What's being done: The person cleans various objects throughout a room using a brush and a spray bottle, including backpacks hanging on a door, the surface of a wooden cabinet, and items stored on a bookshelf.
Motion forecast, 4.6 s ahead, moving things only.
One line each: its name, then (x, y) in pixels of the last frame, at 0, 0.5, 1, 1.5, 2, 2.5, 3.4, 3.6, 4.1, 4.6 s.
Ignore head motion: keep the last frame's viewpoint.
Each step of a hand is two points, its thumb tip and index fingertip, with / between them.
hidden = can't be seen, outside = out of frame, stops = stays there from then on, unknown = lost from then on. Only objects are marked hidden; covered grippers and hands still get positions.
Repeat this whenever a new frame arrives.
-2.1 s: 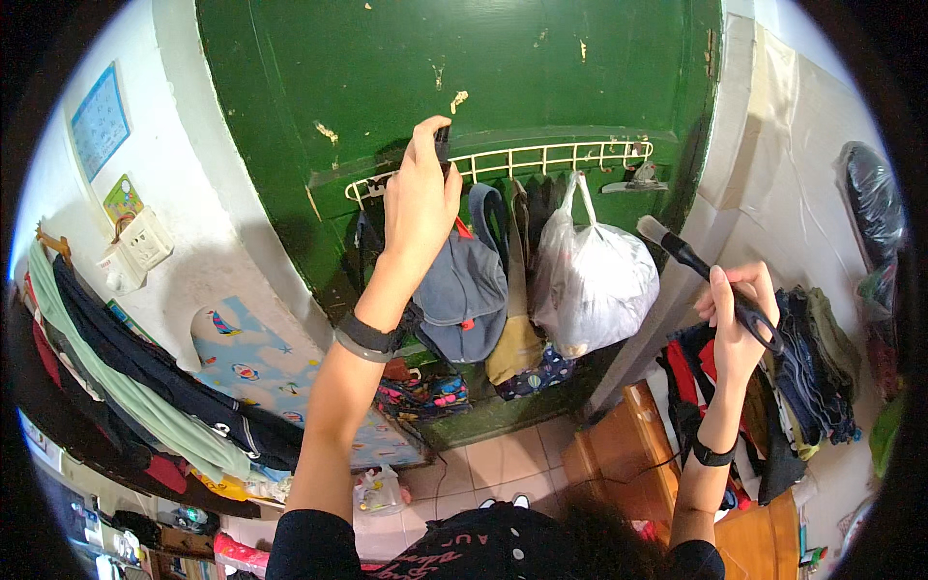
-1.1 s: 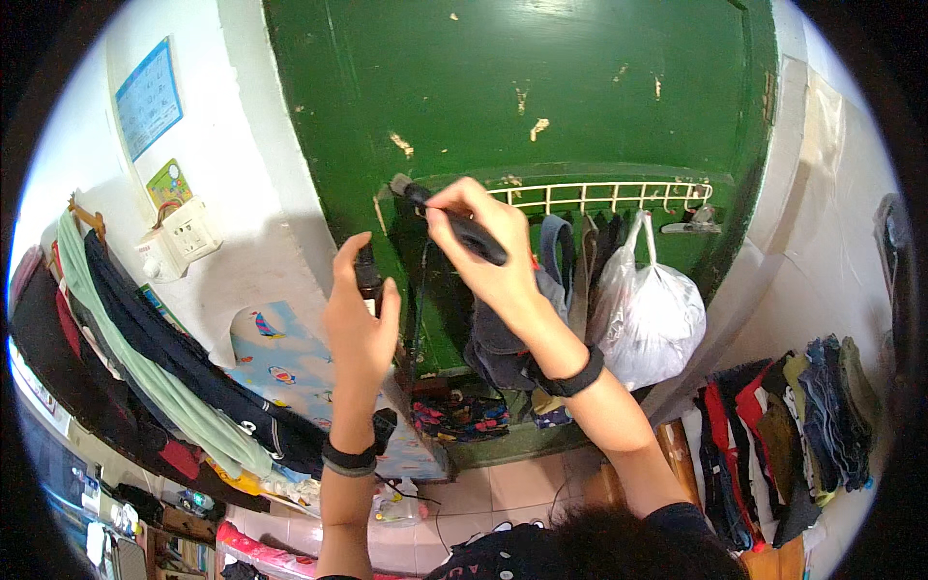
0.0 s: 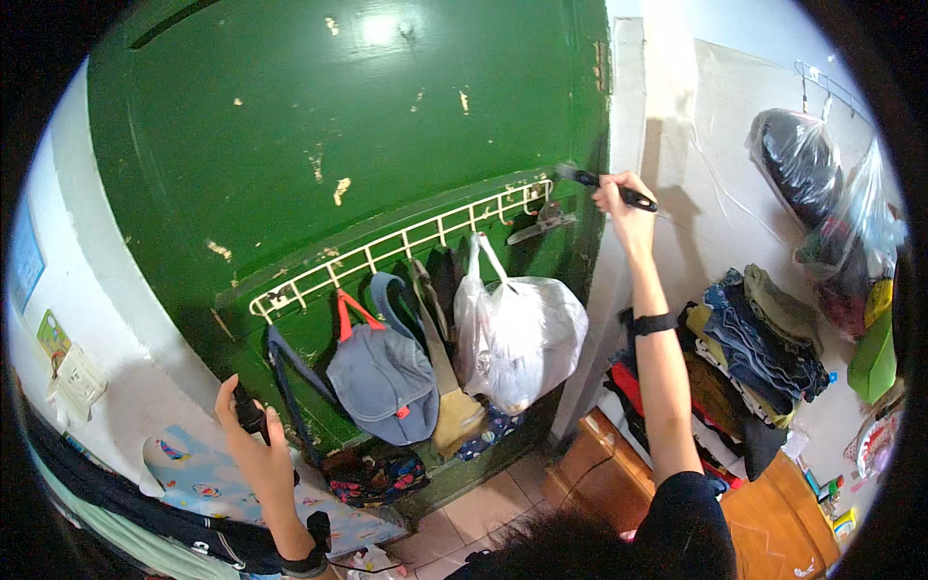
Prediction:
black-handled brush: (606, 186) (626, 164) (596, 190) (589, 263) (473, 436) (429, 436) (220, 165) (254, 282) (316, 379) (363, 446)
small dark spray bottle: (251, 416) (288, 398) (330, 398) (375, 392) (384, 400) (376, 409) (296, 491) (300, 489) (298, 524) (314, 522)
left hand: (259, 409)/(233, 377) (304, 401)/(277, 363) (347, 396)/(324, 359) (398, 392)/(376, 351) (406, 408)/(380, 365) (397, 422)/(365, 381) (317, 485)/(281, 462) (323, 486)/(285, 460) (317, 516)/(279, 497) (330, 522)/(298, 502)
right hand: (604, 178)/(604, 183) (619, 155)/(621, 162) (626, 184)/(615, 191) (590, 251)/(601, 285) (452, 437)/(461, 439) (409, 442)/(426, 441) (209, 143)/(217, 169) (231, 279)/(256, 282) (301, 375)/(309, 377) (348, 442)/(355, 443)

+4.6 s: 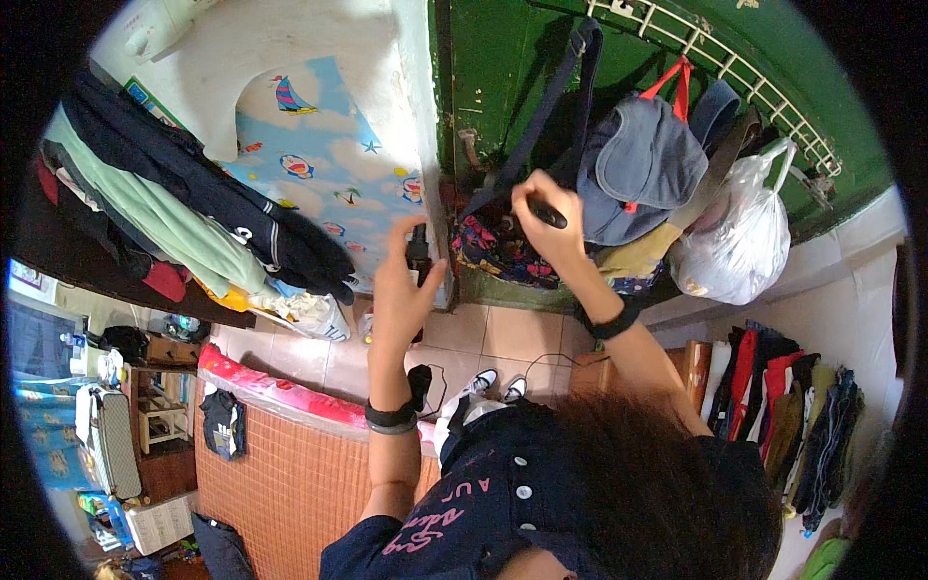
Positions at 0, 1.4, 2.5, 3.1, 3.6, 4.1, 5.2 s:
black-handled brush: (536, 207) (547, 251) (622, 312) (577, 255) (560, 273) (612, 326) (699, 276)
small dark spray bottle: (419, 257) (411, 265) (466, 242) (419, 219) (433, 225) (459, 245) (466, 283)
gray-blue backpack with red loop: (638, 171) (638, 171) (588, 163) (536, 145) (547, 150) (538, 153) (535, 157)
dark floral-print shoulder bag: (500, 252) (500, 252) (502, 261) (468, 251) (479, 259) (502, 267) (540, 274)
left hand: (437, 266)/(417, 224) (417, 286)/(431, 248) (487, 209)/(496, 206) (436, 186)/(435, 185) (451, 190)/(449, 192) (481, 213)/(479, 215) (491, 262)/(496, 255)
right hand: (521, 193)/(531, 199) (544, 235)/(543, 237) (631, 294)/(627, 286) (577, 240)/(569, 237) (560, 250)/(558, 244) (611, 312)/(610, 308) (705, 262)/(697, 256)

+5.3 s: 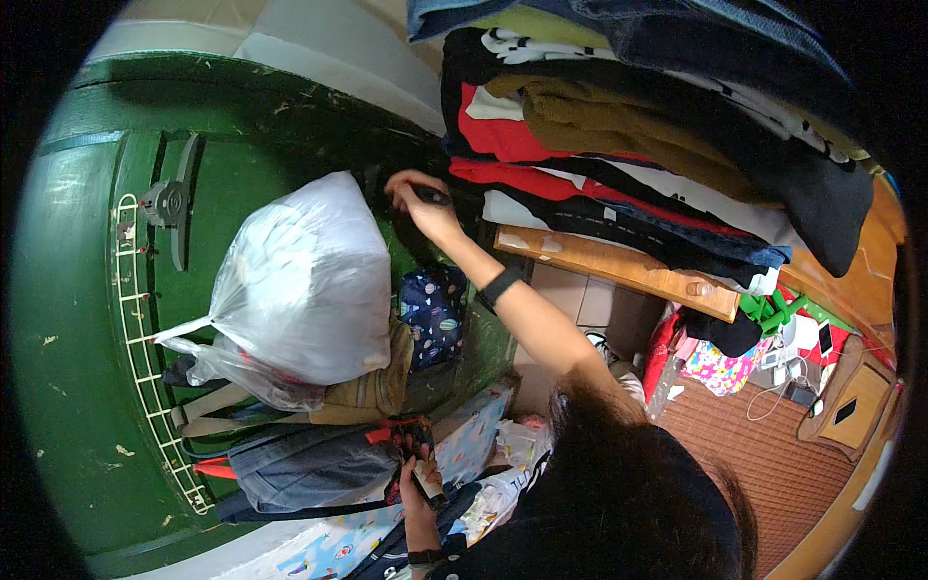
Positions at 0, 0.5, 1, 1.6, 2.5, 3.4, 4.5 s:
black-handled brush: (420, 193) (410, 251) (402, 224) (432, 168) (493, 322) (482, 339) (503, 371)
small dark spray bottle: (426, 480) (439, 421) (367, 431) (362, 428) (419, 413) (471, 460) (435, 387)
white plastic bag: (302, 287) (302, 287) (274, 307) (275, 301) (286, 305) stops
left hand: (412, 460)/(412, 442) (444, 401)/(419, 357) (367, 416)/(299, 366) (353, 419)/(311, 359) (433, 397)/(391, 351) (479, 448)/(462, 415) (439, 371)/(409, 352)
right hand: (396, 190)/(389, 205) (390, 248)/(387, 264) (399, 214)/(394, 230) (414, 162)/(406, 170) (486, 319)/(478, 319) (474, 335)/(469, 334) (511, 371)/(499, 362)

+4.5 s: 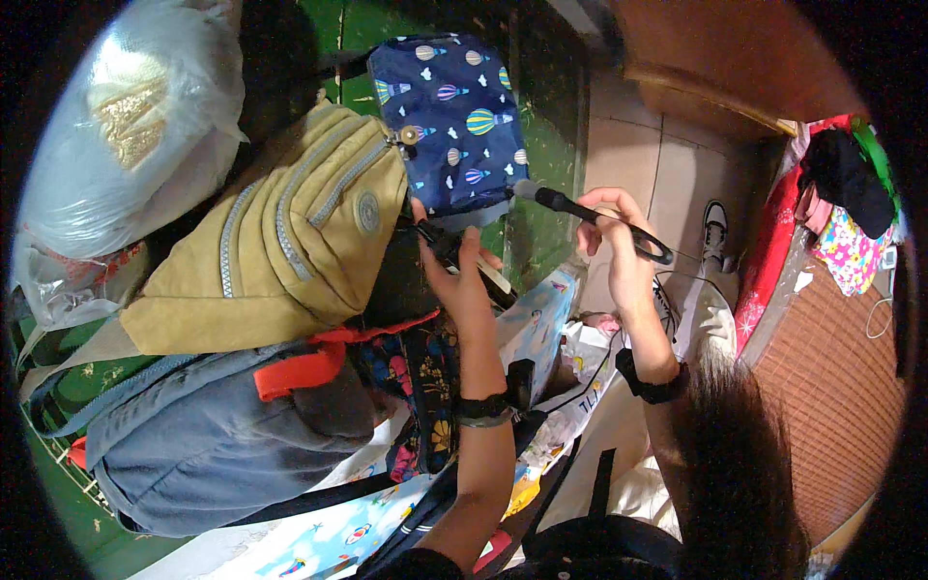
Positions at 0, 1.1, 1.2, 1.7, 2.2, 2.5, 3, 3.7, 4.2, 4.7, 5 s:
black-handled brush: (592, 217) (566, 200) (571, 205) (593, 217) (644, 211) (634, 239) (622, 259) (622, 256) (673, 255) (682, 259) (686, 261)
small dark spray bottle: (468, 264) (491, 300) (487, 301) (489, 310) (483, 305) (481, 311) (478, 307) (483, 310) (504, 259) (464, 271) (446, 286)
navy balloon-print bag: (450, 128) (492, 139) (486, 142) (487, 151) (479, 159) (481, 161) (475, 155) (467, 155) (457, 142) stops
left hand: (472, 231)/(416, 208) (502, 271)/(454, 232) (499, 273)/(455, 235) (500, 281)/(457, 242) (487, 277)/(447, 243) (488, 283)/(443, 245) (483, 283)/(442, 247) (489, 282)/(443, 254) (528, 239)/(468, 216) (478, 247)/(421, 239) (459, 263)/(405, 264)
right hand: (608, 215)/(581, 203) (566, 194)/(552, 197) (568, 201)/(556, 198) (600, 210)/(587, 205) (636, 215)/(631, 209) (632, 237)/(625, 231) (626, 261)/(615, 256) (621, 263)/(617, 253) (680, 258)/(672, 251) (688, 259)/(680, 252) (693, 260)/(685, 256)

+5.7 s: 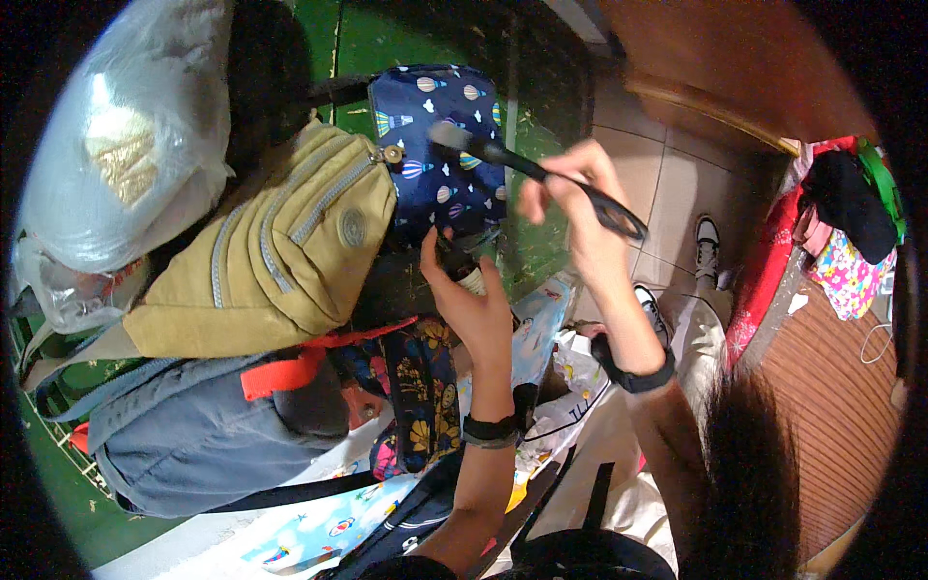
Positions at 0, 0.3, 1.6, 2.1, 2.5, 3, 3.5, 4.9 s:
black-handled brush: (539, 174) (531, 151) (522, 150) (492, 104) (502, 99) (554, 88) (463, 52) (467, 45)
small dark spray bottle: (461, 270) (444, 240) (452, 237) (448, 240) (446, 247) (449, 252) (443, 254) (450, 249)
left hand: (486, 256)/(434, 230) (459, 232)/(416, 202) (468, 235)/(431, 202) (465, 240)/(430, 214) (463, 243)/(426, 218) (466, 244)/(429, 217) (463, 250)/(425, 226) (468, 246)/(430, 218)
right hand: (550, 178)/(551, 169) (531, 155)/(534, 149) (504, 149)/(512, 146) (504, 103)/(505, 102) (506, 96)/(508, 98) (543, 81)/(544, 87) (484, 18)/(481, 34) (429, 43)/(441, 52)

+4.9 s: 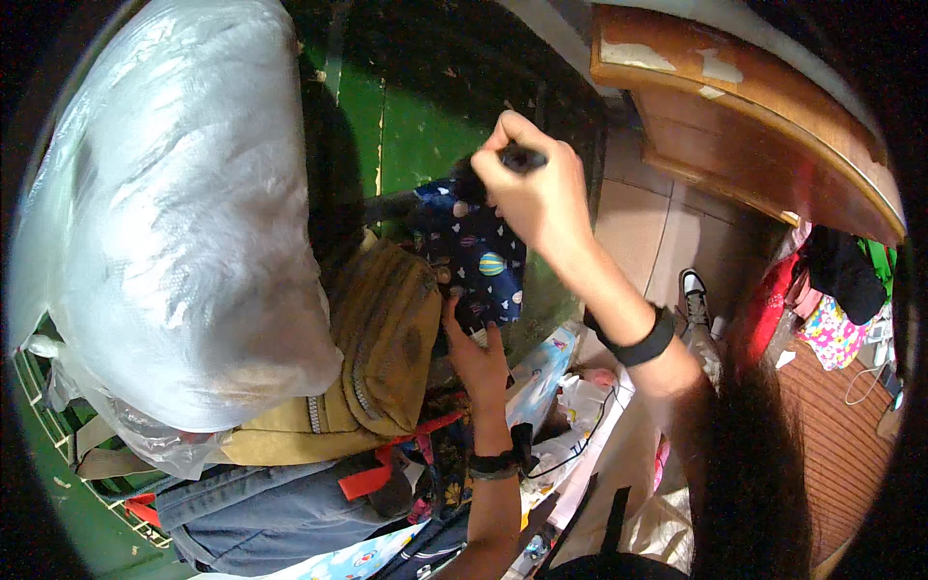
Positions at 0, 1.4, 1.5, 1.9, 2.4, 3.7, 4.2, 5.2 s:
black-handled brush: (508, 158) (517, 191) (520, 221) (538, 290) (540, 342) (591, 402) (619, 396) (649, 178)
small dark spray bottle: (474, 328) (474, 327) (479, 326) (496, 367) (483, 391) (531, 398) (557, 390) (589, 402)
left hand: (490, 325)/(455, 298) (494, 323)/(459, 297) (496, 323)/(461, 296) (515, 359)/(481, 323) (497, 368)/(450, 339) (514, 375)/(534, 329) (556, 369)/(528, 323) (605, 374)/(578, 348)
right hand: (470, 155)/(480, 162) (526, 186)/(522, 191) (530, 208)/(529, 212) (544, 285)/(547, 283) (539, 343)/(541, 336) (594, 405)/(596, 400) (617, 395)/(617, 389) (637, 177)/(640, 167)

